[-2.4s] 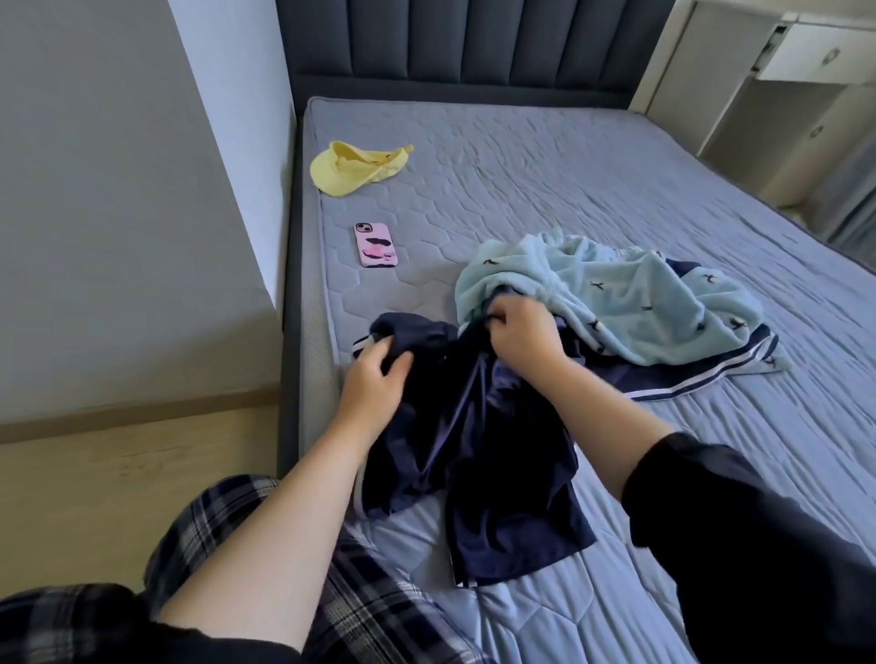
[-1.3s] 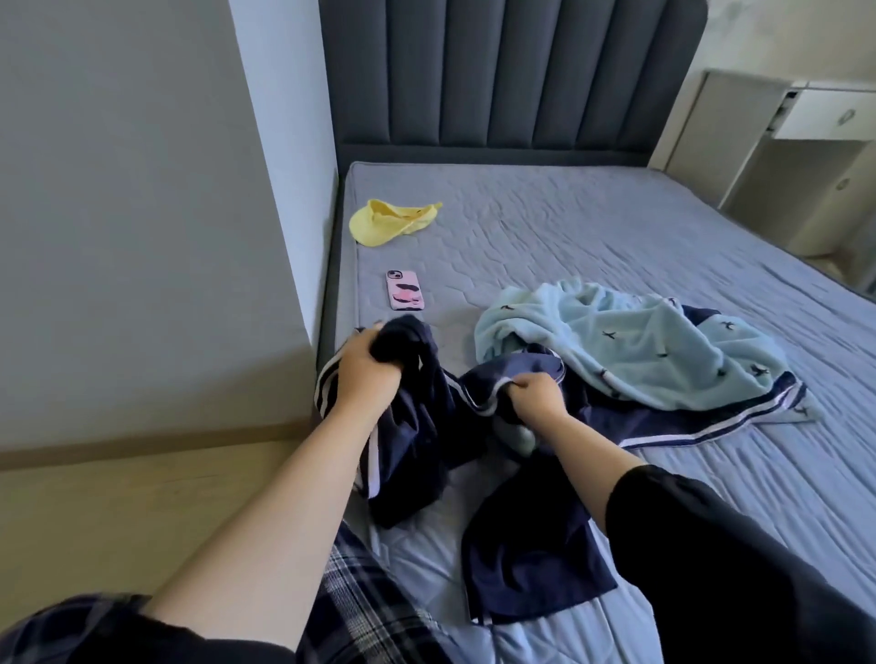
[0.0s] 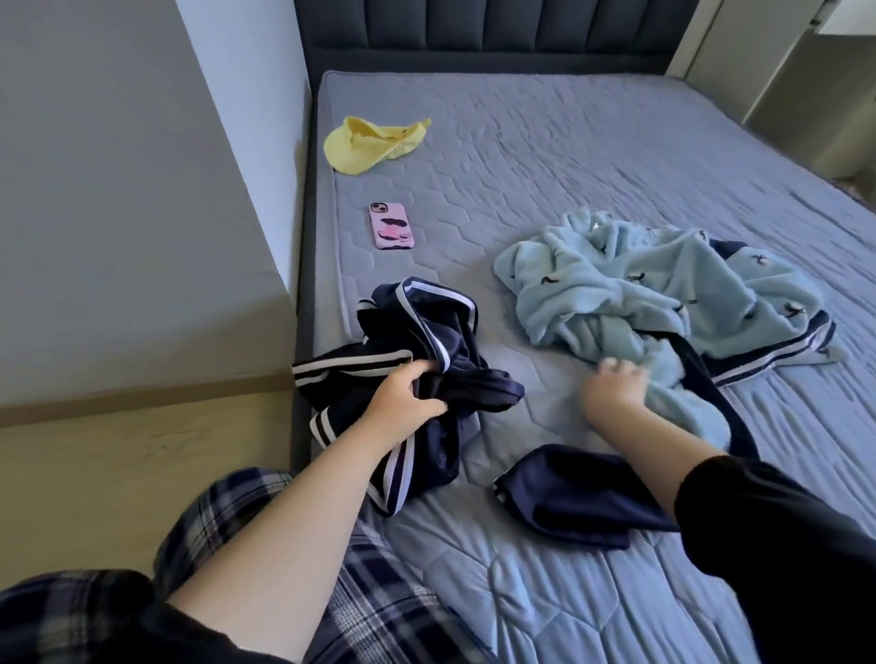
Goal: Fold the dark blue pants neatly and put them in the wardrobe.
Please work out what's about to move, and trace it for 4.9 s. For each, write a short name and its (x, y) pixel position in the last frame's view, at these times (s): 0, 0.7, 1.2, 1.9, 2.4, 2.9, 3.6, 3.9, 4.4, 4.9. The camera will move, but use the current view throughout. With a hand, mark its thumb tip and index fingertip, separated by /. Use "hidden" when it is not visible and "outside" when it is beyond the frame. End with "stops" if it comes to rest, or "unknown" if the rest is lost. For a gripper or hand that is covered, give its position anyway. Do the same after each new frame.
dark blue pants with white stripes: (404, 383) (447, 361) (455, 358) (259, 297) outside hidden hidden hidden hidden hidden
left hand: (443, 401)/(449, 372) (304, 388)/(292, 377) (385, 382)/(380, 335) outside unknown
right hand: (583, 390)/(596, 372) (566, 327)/(590, 310) (500, 400)/(489, 390) outside unknown

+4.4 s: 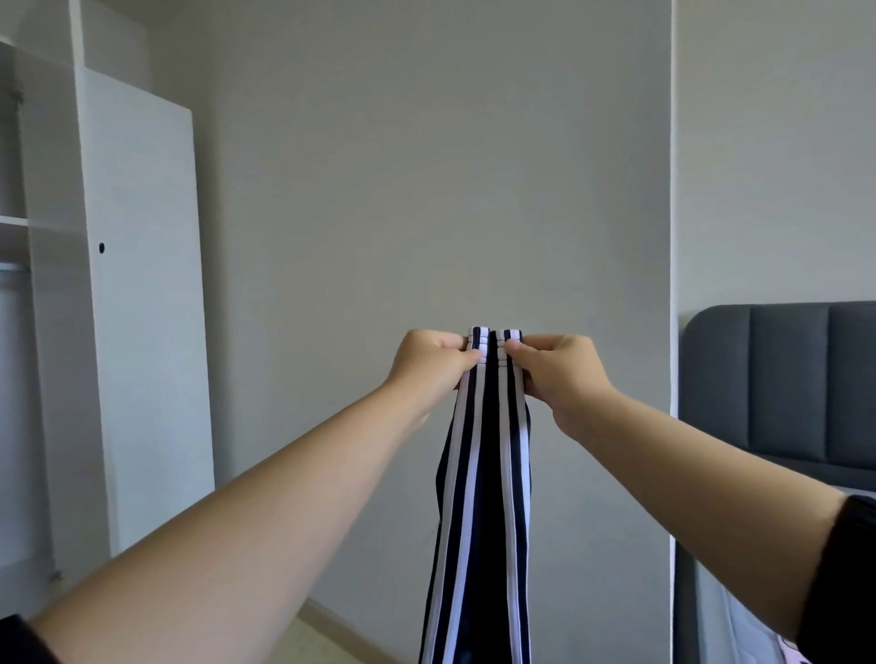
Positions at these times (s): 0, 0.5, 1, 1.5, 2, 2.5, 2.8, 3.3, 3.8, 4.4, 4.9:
dark blue pants with white stripes: (483, 507) (507, 514) (501, 503) (560, 451) (768, 83) outside outside outside outside outside outside
left hand: (473, 357)/(486, 355) (473, 374)/(510, 358) (483, 354)/(492, 373) (551, 267)/(548, 277) outside outside/(851, 7) (837, 149)/(834, 190) outside outside outside outside
right hand: (507, 346)/(501, 347) (510, 361)/(505, 354) (544, 346)/(515, 336) (619, 282)/(626, 281) outside outside outside outside outside outside outside

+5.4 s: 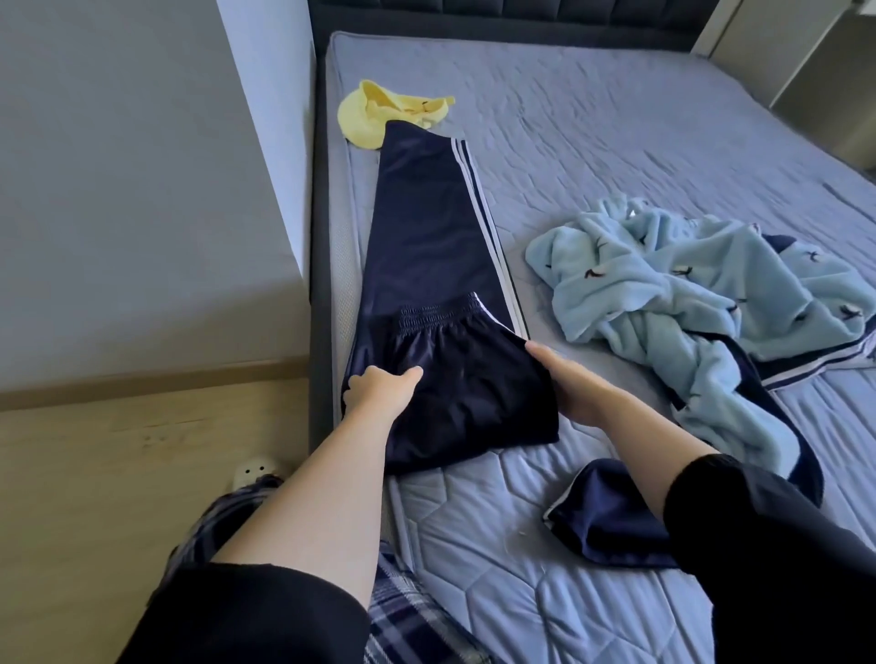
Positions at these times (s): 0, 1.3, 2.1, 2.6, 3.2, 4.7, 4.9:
dark blue pants with white stripes: (445, 315) (446, 310) (440, 311) (438, 308) (456, 381) (446, 342) (448, 338)
left hand: (415, 365)/(374, 376) (412, 327)/(398, 310) (448, 448)/(446, 386) (412, 453)/(442, 396) (398, 467)/(414, 464) (417, 463)/(453, 390) (414, 429)/(444, 393)
right hand: (517, 348)/(504, 360) (503, 328)/(514, 322) (473, 461)/(474, 397) (502, 421)/(486, 404) (544, 439)/(544, 433) (516, 470)/(498, 402) (522, 421)/(496, 396)

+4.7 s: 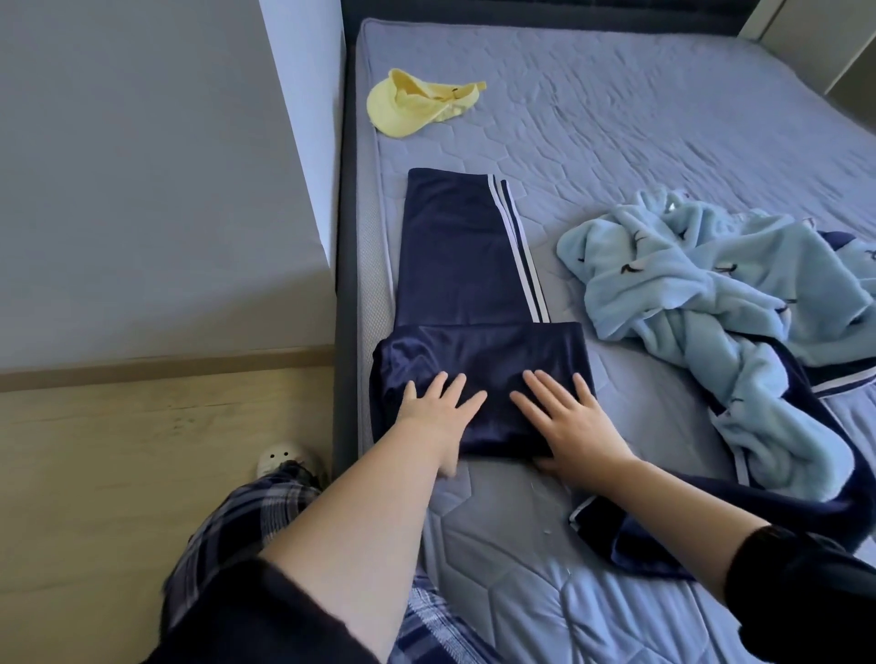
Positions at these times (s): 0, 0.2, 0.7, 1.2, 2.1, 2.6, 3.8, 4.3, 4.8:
dark blue pants with white stripes: (472, 335) (475, 332) (486, 382) (478, 359) (500, 415) (489, 385) (491, 361) (227, 309) outside
left hand: (441, 456)/(480, 384) (439, 423)/(470, 387) (432, 366)/(452, 330) (470, 463)/(483, 370) (446, 434)/(463, 429) (404, 310)/(405, 278) (457, 348)/(449, 332) (187, 306)/(219, 315) outside
right hand: (542, 469)/(525, 398) (550, 418)/(523, 392) (580, 388)/(561, 382) (516, 389)/(519, 348) (584, 428)/(553, 422) (536, 308)/(527, 289) (531, 355)/(522, 364) (229, 285)/(241, 291) outside

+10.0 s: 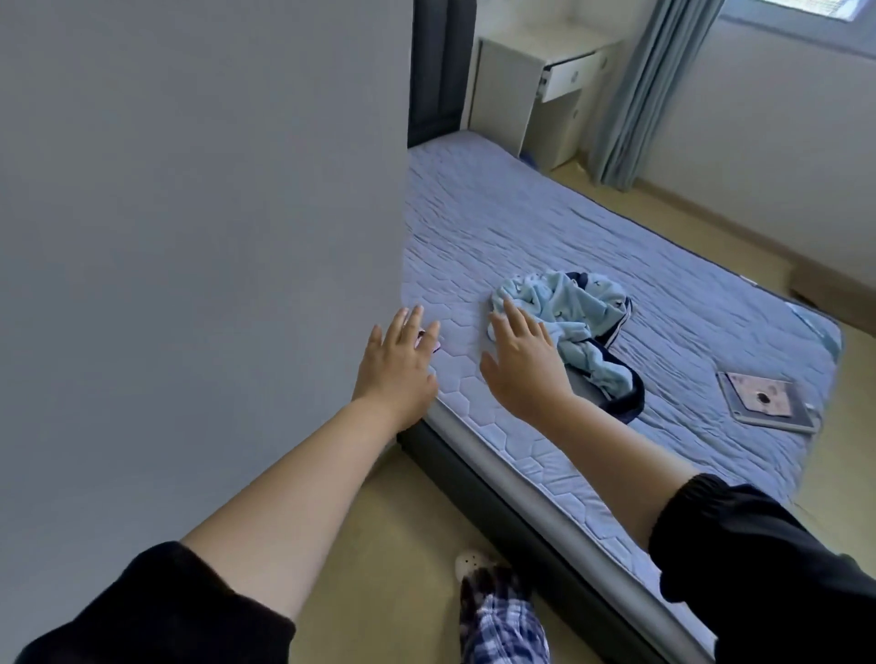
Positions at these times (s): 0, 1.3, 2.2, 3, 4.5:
dark blue pants with white stripes: (623, 370) (623, 370) (578, 400) (545, 393) (554, 421)
light blue fleece garment: (564, 312) (564, 312) (564, 312) (564, 312) (541, 333)
left hand: (432, 364)/(433, 311) (534, 427)/(521, 406) (525, 429)/(525, 426) (504, 424)/(483, 424) (496, 442)/(482, 441)
right hand: (483, 348)/(494, 306) (574, 412)/(568, 396) (587, 400)/(579, 393) (555, 411)/(535, 391) (591, 362)/(595, 352)

